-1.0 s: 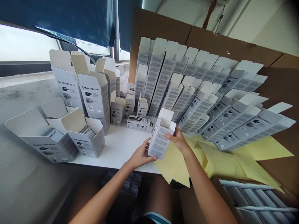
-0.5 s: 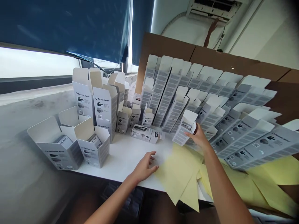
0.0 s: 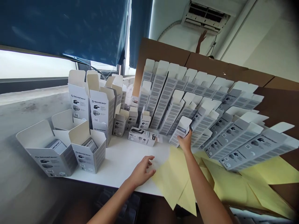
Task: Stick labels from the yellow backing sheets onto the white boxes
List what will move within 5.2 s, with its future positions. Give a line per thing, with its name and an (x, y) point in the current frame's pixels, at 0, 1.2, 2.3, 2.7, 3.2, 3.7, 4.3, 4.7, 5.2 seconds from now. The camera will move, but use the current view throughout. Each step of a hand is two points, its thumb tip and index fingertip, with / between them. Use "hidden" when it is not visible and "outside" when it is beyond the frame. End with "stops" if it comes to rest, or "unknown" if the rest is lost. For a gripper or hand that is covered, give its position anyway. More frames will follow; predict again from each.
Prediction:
white printed box: (142, 137) (142, 137) (138, 142) (142, 130) (147, 119) stops
cluster of open white boxes: (68, 149) (68, 149) (68, 149) (68, 155) (73, 153) (79, 162) (129, 156) (134, 141) (135, 136)
left hand: (153, 171)/(155, 159) (153, 171)/(156, 164) (138, 163)/(127, 145) (49, 168)/(25, 158) (21, 163)/(62, 146) (48, 167)/(77, 156) (118, 163)/(117, 145) (130, 153)/(126, 136) (128, 146)/(126, 134)
right hand: (177, 135)/(188, 128) (167, 142)/(167, 132) (139, 143)/(147, 128) (143, 132)/(145, 125) (94, 166)/(111, 143) (84, 173)/(104, 148) (130, 165)/(136, 156) (135, 153)/(145, 139) (137, 147)/(147, 134)

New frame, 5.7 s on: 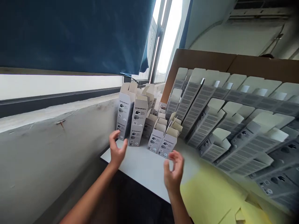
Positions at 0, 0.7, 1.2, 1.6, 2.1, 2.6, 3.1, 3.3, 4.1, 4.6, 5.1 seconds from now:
double stack of white boxes: (131, 118) (130, 120) (156, 149) (169, 144) stops
tall stack of white boxes: hidden hidden (129, 112) (129, 112) (129, 112) (123, 113) (126, 115) (126, 115) (137, 132) (140, 130) (145, 130)
left hand: (127, 139)/(121, 130) (123, 130)/(121, 125) (140, 165)/(136, 149) (157, 160)/(152, 144) (146, 154)/(140, 139) (126, 131)/(112, 120) (117, 117)/(125, 116) (120, 118)/(127, 117) (132, 139)/(136, 133) (137, 138)/(140, 134) (141, 140)/(143, 133)
right hand: (163, 158)/(171, 149) (129, 140)/(139, 129) (149, 175)/(165, 163) (163, 165)/(177, 159) (165, 174)/(189, 169) (128, 131)/(135, 126) (128, 122)/(131, 117) (124, 123)/(130, 118) (132, 144)/(141, 135) (133, 149)/(145, 141) (176, 183)/(183, 177)

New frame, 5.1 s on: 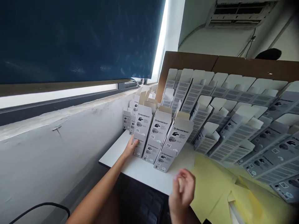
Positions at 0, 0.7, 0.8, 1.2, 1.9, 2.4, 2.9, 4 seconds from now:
pair of open white boxes: (127, 119) (127, 119) (127, 119) (125, 120) (121, 126) (126, 139) (129, 138) (129, 138)
left hand: (138, 139)/(140, 133) (131, 127)/(127, 121) (130, 127)/(124, 120) (129, 122)/(126, 113) (130, 115)/(130, 112) (132, 120)/(131, 119) (137, 110)/(136, 110) (137, 103)/(137, 99)
right hand: (174, 175)/(180, 169) (160, 164)/(173, 155) (160, 164)/(173, 155) (163, 164)/(173, 156) (167, 164)/(172, 156) stops

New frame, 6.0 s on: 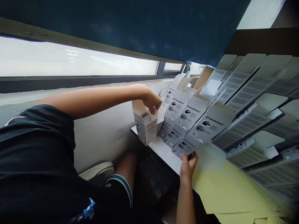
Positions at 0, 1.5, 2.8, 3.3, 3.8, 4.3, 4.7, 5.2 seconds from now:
pair of open white boxes: (146, 126) (156, 131) stops
open white box: hidden hidden hidden (148, 98) (133, 100) (129, 109) (145, 144) (169, 159)
open white box: hidden hidden hidden (157, 97) (147, 97) (152, 109) (172, 141) (185, 155)
left hand: (152, 114)/(154, 115) (164, 96)/(165, 94) unknown
right hand: (183, 152)/(191, 149) (183, 153)/(190, 152) (184, 152)/(191, 150) (184, 152)/(190, 148) (183, 153)/(190, 149) (183, 154)/(191, 149) (183, 153)/(192, 150) (173, 178)/(191, 171)

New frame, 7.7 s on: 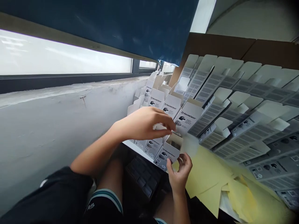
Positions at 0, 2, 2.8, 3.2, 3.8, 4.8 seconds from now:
open white box: hidden (131, 102) (108, 110) (123, 174) (228, 193) (195, 152)
left hand: (165, 132)/(171, 133) (133, 106)/(133, 99) (103, 98)/(103, 98) (123, 139)/(114, 145) (233, 202)/(254, 210) (119, 124)/(117, 121)
right hand: (169, 159)/(183, 153) (158, 159)/(164, 157) (159, 161)/(173, 149) (174, 168)/(185, 155) (209, 196)/(231, 178) (179, 136)/(185, 128)

